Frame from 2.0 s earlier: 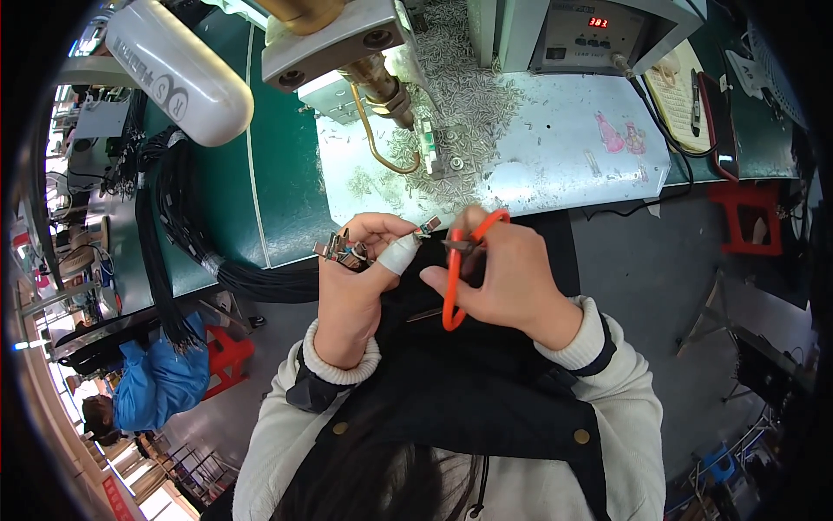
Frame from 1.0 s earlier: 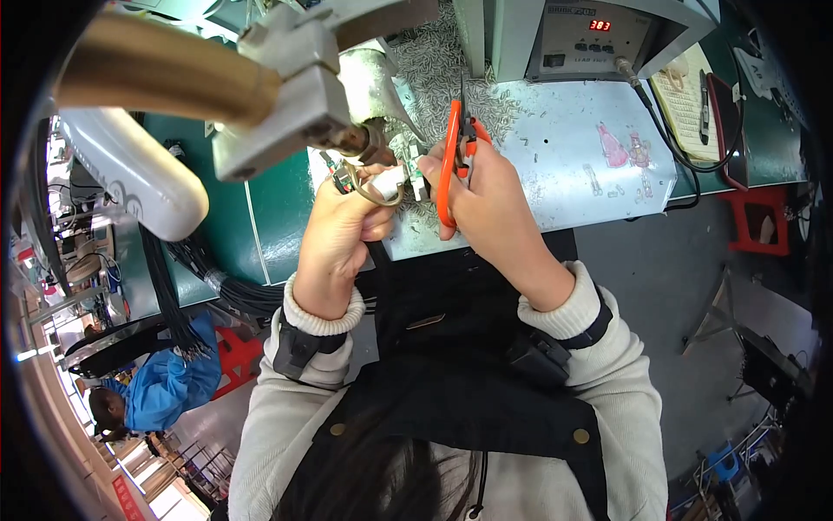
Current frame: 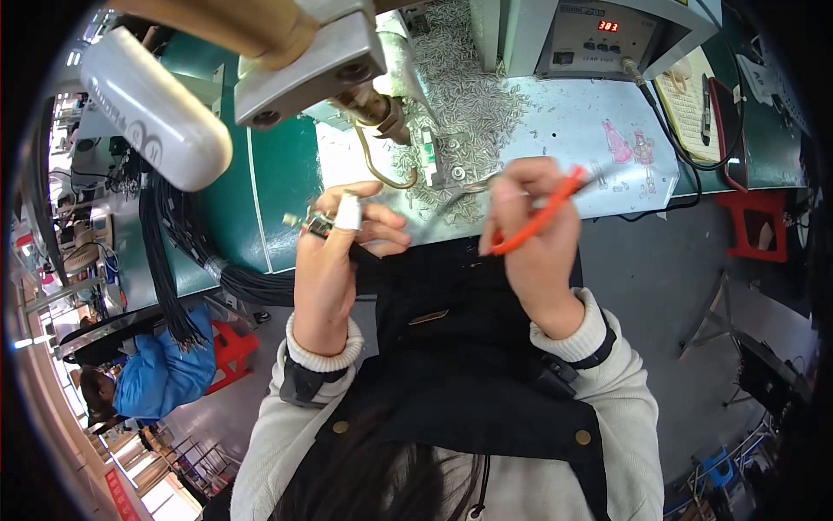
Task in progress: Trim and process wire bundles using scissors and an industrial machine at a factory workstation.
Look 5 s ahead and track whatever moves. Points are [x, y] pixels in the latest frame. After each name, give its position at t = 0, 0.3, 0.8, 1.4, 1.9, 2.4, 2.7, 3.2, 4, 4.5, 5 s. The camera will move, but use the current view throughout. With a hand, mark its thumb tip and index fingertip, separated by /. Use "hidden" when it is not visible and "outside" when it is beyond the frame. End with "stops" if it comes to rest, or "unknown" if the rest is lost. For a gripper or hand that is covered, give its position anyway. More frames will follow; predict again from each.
orange-handled scissors: [549, 208] [458, 250] [449, 259] [468, 238] [455, 308] [486, 297] [474, 294] [481, 274] [448, 273] [468, 136] [464, 138]
bunch of black cables with metal connectors: [318, 224] [365, 268] [385, 275] [357, 285] [353, 261] [351, 265] [369, 292] [354, 298] [339, 241] [350, 160] [359, 176]
left hand: [365, 204]/[383, 194] [412, 270]/[421, 223] [429, 292]/[423, 240] [413, 271]/[408, 256] [408, 274]/[407, 251] [408, 282]/[405, 268] [420, 284]/[409, 268] [414, 279]/[401, 261] [395, 242]/[396, 232] [399, 163]/[400, 158] [400, 170]/[393, 168]
right hand: [500, 180]/[499, 186] [438, 245]/[441, 234] [416, 283]/[419, 262] [427, 258]/[438, 265] [432, 270]/[417, 260] [443, 269]/[432, 260] [442, 270]/[433, 258] [436, 266]/[434, 257] [425, 282]/[447, 284] [436, 150]/[444, 160] [435, 154]/[439, 160]

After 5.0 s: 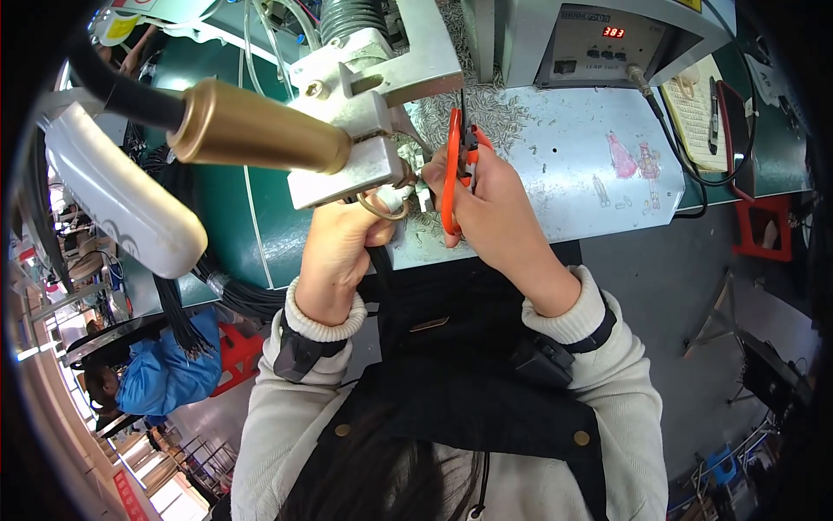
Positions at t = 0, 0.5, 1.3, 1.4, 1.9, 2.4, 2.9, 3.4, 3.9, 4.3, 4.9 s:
orange-handled scissors: [461, 156] [488, 193] [461, 250] [455, 251] [464, 330] [488, 295] [454, 278] [468, 155] [461, 161] [484, 209] [469, 251]
bunch of black cables with metal connectors: [354, 198] [341, 235] [393, 328] [385, 308] [350, 270] [339, 294] [338, 232] [347, 182] [350, 196] [340, 235] [364, 304]
left hand: [395, 191]/[389, 188] [399, 230]/[407, 217] [417, 284]/[421, 275] [413, 281]/[413, 271] [405, 285]/[403, 277] [406, 286]/[398, 270] [395, 237]/[398, 225] [394, 182]/[395, 181] [387, 187]/[386, 184] [392, 225]/[404, 222] [416, 286]/[402, 265]
right hand: [431, 174]/[435, 178] [443, 206]/[448, 212] [431, 261]/[445, 291] [422, 267]/[437, 296] [452, 279]/[436, 271] [430, 297]/[440, 275] [422, 285]/[446, 285] [429, 174]/[440, 179] [425, 176]/[436, 180] [433, 223]/[444, 224] [432, 287]/[440, 283]

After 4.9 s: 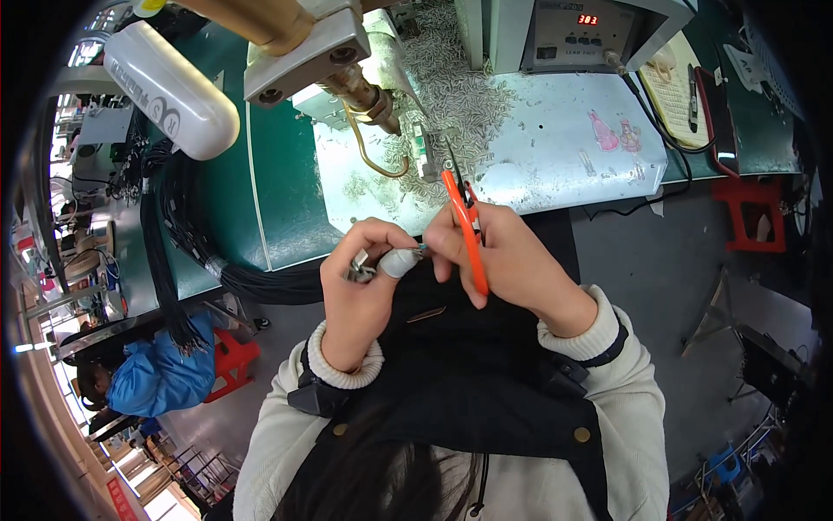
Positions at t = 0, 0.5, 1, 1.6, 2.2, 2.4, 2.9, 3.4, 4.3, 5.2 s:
orange-handled scissors: [465, 216] [466, 298] [482, 262] [443, 267] [457, 134] [455, 139] [453, 142] [601, 224] [466, 228] [470, 301]
bunch of black cables with metal connectors: [363, 270] [359, 255] [373, 280] [348, 258] [350, 160] [352, 166] [349, 166] [363, 245] [377, 289] [354, 265]
left hand: [414, 252]/[400, 231] [411, 264]/[408, 240] [418, 256]/[408, 233] [404, 241]/[398, 230] [396, 156]/[396, 153] [394, 160]/[390, 160] [392, 165]/[391, 161] [408, 232]/[416, 210] [396, 260]/[410, 245] [414, 269]/[411, 248]
right hand: [430, 251]/[437, 250] [454, 245]/[431, 235] [441, 247]/[440, 233] [425, 272]/[461, 277] [426, 144]/[438, 152] [425, 149]/[433, 154] [425, 156]/[432, 160] [542, 175]/[546, 169] [430, 243]/[437, 265] [457, 257]/[441, 245]

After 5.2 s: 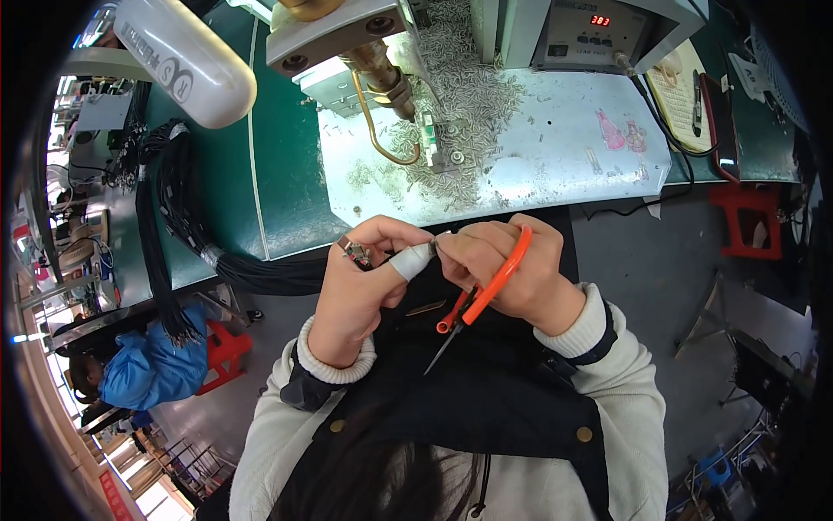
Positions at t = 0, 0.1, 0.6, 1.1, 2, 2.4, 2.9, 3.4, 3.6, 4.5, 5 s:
orange-handled scissors: [475, 294] [474, 296] [464, 295] [490, 253] [491, 175] [467, 127] [465, 132] [582, 226] [458, 237] [459, 214] [450, 285]
bunch of black cables with metal connectors: [358, 255] [364, 265] [372, 270] [363, 267] [355, 158] [357, 152] [354, 151] [359, 236] [407, 248] [390, 246] [365, 243]
left hand: [419, 260]/[416, 239] [421, 263]/[418, 242] [424, 261]/[417, 242] [416, 248]/[407, 233] [402, 157]/[404, 154] [400, 149]/[400, 146] [400, 151]/[399, 149] [404, 223]/[414, 209] [442, 242]/[442, 218] [421, 246]/[412, 233] [411, 246]/[405, 231]
right hand: [461, 250]/[448, 236] [459, 253]/[447, 236] [457, 247]/[443, 232] [441, 246]/[444, 230] [446, 193]/[455, 201] [434, 140]/[443, 147] [433, 145]/[441, 149] [518, 185]/[508, 185] [431, 236]/[438, 221] [428, 230]/[435, 259] [448, 249]/[438, 236]

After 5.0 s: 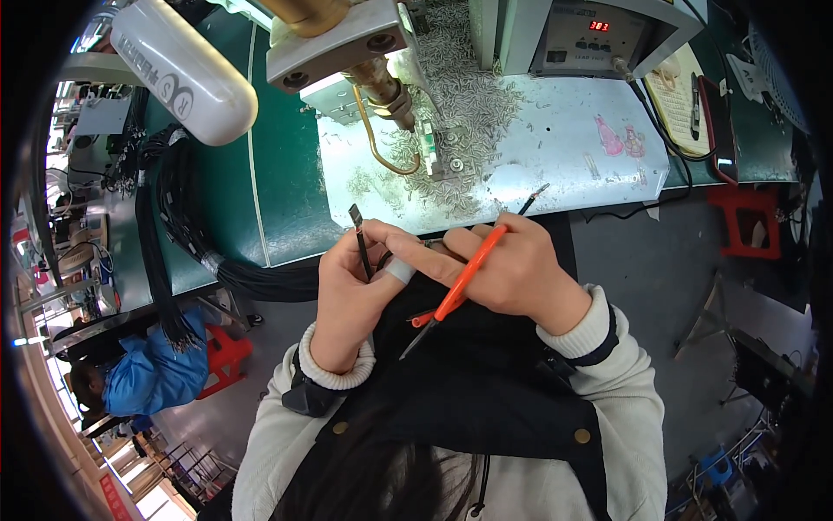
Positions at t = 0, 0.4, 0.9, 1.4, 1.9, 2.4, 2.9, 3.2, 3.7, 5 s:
orange-handled scissors: [450, 292] [490, 246] [478, 245] [445, 266] [489, 162] [462, 132] [470, 141] [461, 226] [462, 218] [491, 254]
bunch of black cables with metal connectors: [366, 251] [369, 263] [372, 247] [359, 245] [378, 153] [381, 163] [375, 154] [388, 216] [417, 258] [415, 240]
left hand: [411, 254]/[405, 239] [410, 254]/[400, 236] [414, 248]/[409, 233] [409, 240]/[404, 227] [402, 163]/[404, 152] [400, 161]/[399, 159] [398, 167]/[403, 166] [407, 224]/[413, 209] [418, 247]/[411, 234] [414, 254]/[410, 238]
right hand: [448, 256]/[438, 244] [434, 254]/[431, 238] [437, 244]/[440, 232] [428, 273]/[461, 272] [446, 174]/[454, 180] [435, 151]/[437, 148] [437, 158]/[442, 160] [424, 211]/[439, 192] [426, 233]/[437, 267] [437, 241]/[437, 235]

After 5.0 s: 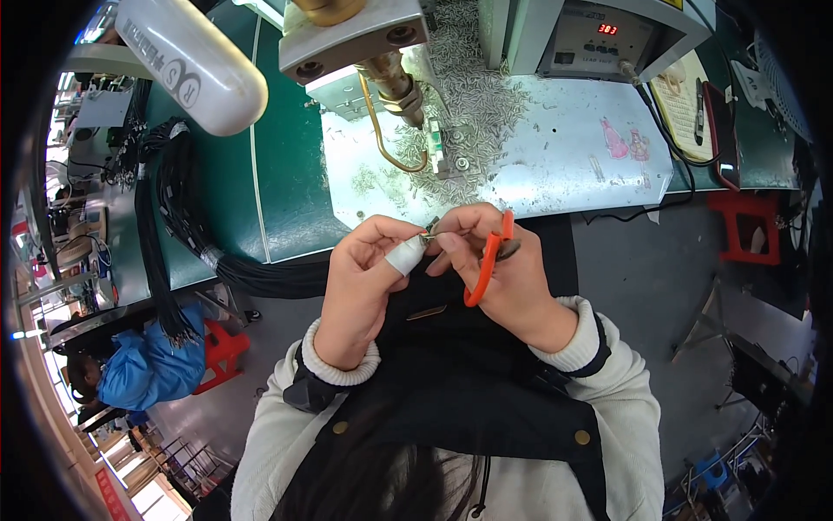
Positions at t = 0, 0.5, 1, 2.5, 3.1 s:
orange-handled scissors: [495, 254] [448, 263] [497, 173] [473, 227] [455, 272]
bunch of black cables with metal connectors: [419, 238] [415, 233] [412, 150] [451, 354] hidden
left hand: [417, 252]/[414, 236] [415, 244]/[411, 224] [407, 159]/[409, 147] [441, 270]/[461, 243] [437, 309]/[452, 314]
right hand: [441, 239]/[441, 234] [436, 277]/[461, 264] [449, 186]/[467, 198] [436, 250]/[468, 221] [441, 315]/[461, 274]

